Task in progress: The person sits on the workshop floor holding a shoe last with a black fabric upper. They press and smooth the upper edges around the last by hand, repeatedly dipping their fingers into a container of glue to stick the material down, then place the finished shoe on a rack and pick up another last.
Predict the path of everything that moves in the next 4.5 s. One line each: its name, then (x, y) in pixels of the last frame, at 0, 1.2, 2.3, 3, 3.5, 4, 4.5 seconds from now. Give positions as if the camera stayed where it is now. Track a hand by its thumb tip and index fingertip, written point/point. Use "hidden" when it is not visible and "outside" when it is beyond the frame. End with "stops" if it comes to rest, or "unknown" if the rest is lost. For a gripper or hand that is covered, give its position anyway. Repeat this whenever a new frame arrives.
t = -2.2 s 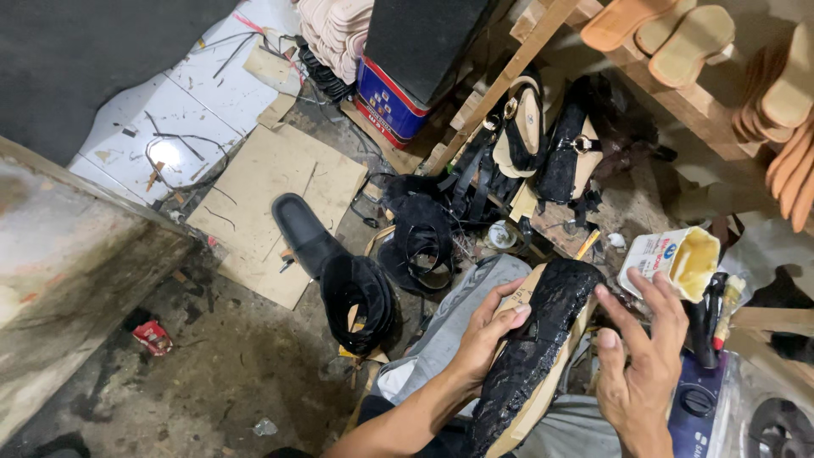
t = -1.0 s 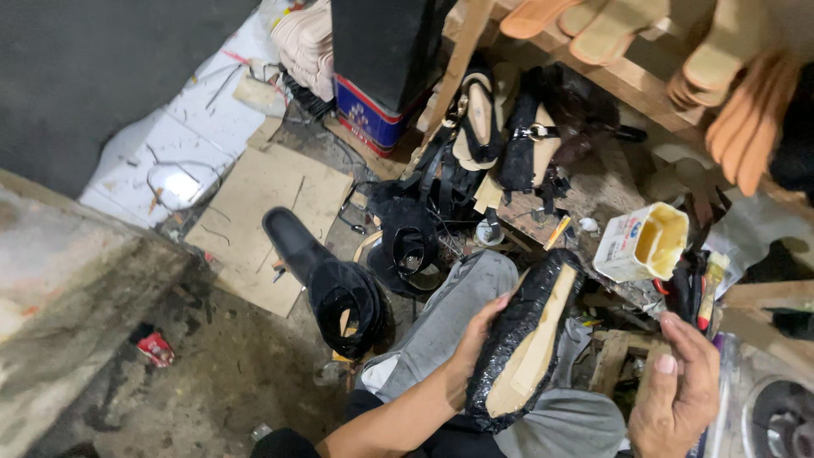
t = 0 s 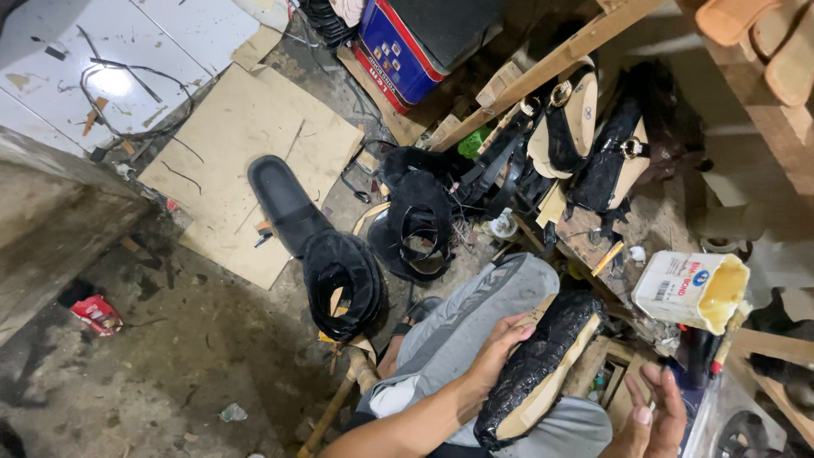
shoe last with black fabric upper: (541, 366) (523, 366) (487, 362) (527, 375) (543, 367) (542, 358) (514, 345)
left hand: (531, 325)/(533, 317) (516, 325)/(520, 313) (488, 312)/(518, 328) (530, 329)/(556, 334) (542, 324)/(565, 356) (540, 315)/(565, 344) (508, 300)/(541, 333)
right hand: (647, 408)/(669, 379) (627, 405)/(648, 375) (650, 263)/(645, 256) outside/(660, 363) outside/(549, 445) outside/(561, 440) (633, 416)/(630, 381)

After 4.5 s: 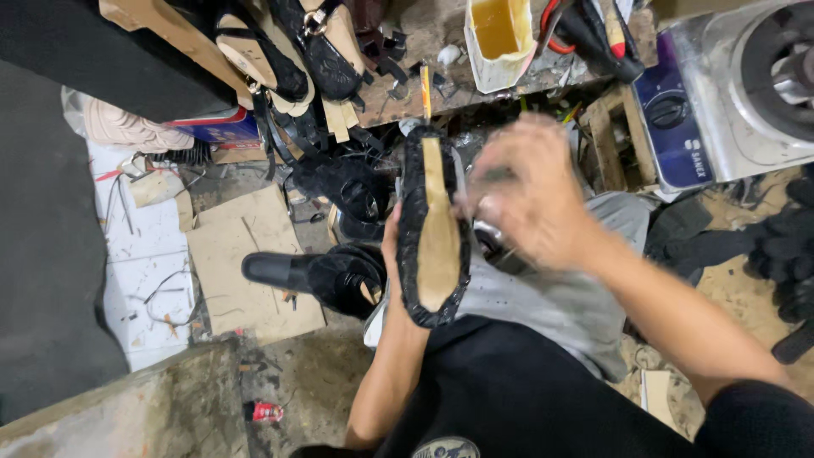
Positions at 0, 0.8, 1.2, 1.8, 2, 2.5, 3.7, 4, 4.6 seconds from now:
shoe last with black fabric upper: (432, 226) (439, 227) (446, 220) (441, 218) (440, 218) (450, 235) (426, 236) (469, 210) (489, 139)
left hand: (397, 203)/(440, 199) (404, 201)/(452, 192) (409, 197)/(450, 192) (404, 199)/(445, 192) (404, 198)/(447, 192) (415, 212)/(447, 199) (393, 219)/(420, 207) (423, 213)/(431, 182) (434, 200)/(398, 155)
right hand: (494, 209)/(492, 177) (508, 109)/(468, 124) (542, 268)/(476, 248) (502, 330)/(461, 281) (475, 339)/(444, 292) (493, 279)/(456, 255) (449, 321)/(435, 299) (539, 173)/(555, 128) (594, 165)/(600, 126)

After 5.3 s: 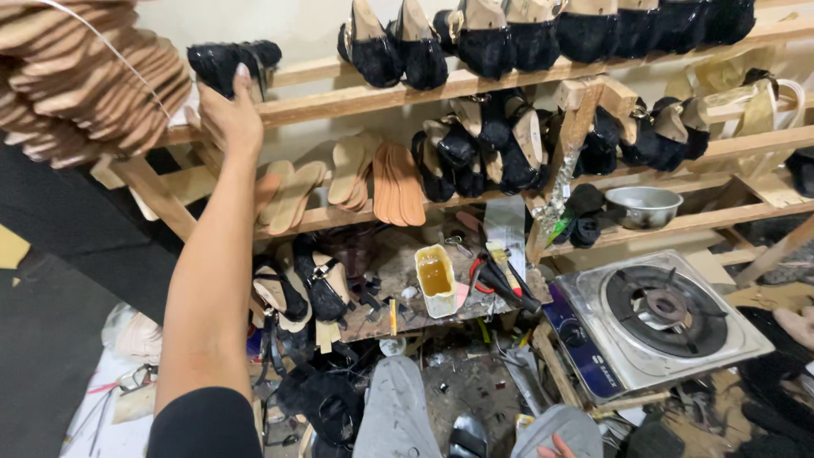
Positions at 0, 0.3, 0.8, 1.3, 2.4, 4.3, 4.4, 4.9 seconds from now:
shoe last with black fabric upper: (232, 66) (227, 67) (220, 69) (222, 72) hidden (208, 74) (208, 74) hidden
shoe last with black fabric upper: (369, 48) (369, 48) (369, 48) (369, 48) hidden hidden (312, 76) (398, 381)
left hand: (243, 57)/(207, 56) (235, 50)/(169, 45) (236, 59)/(197, 59) (248, 80)/(178, 59) (404, 448)/(379, 412) unknown
right hand: (535, 441)/(551, 409) (538, 440)/(555, 406) (532, 434)/(546, 399) (526, 434)/(541, 399) (483, 442)/(489, 406) (488, 434)/(504, 394) (490, 433)/(505, 395) (524, 423)/(555, 380)

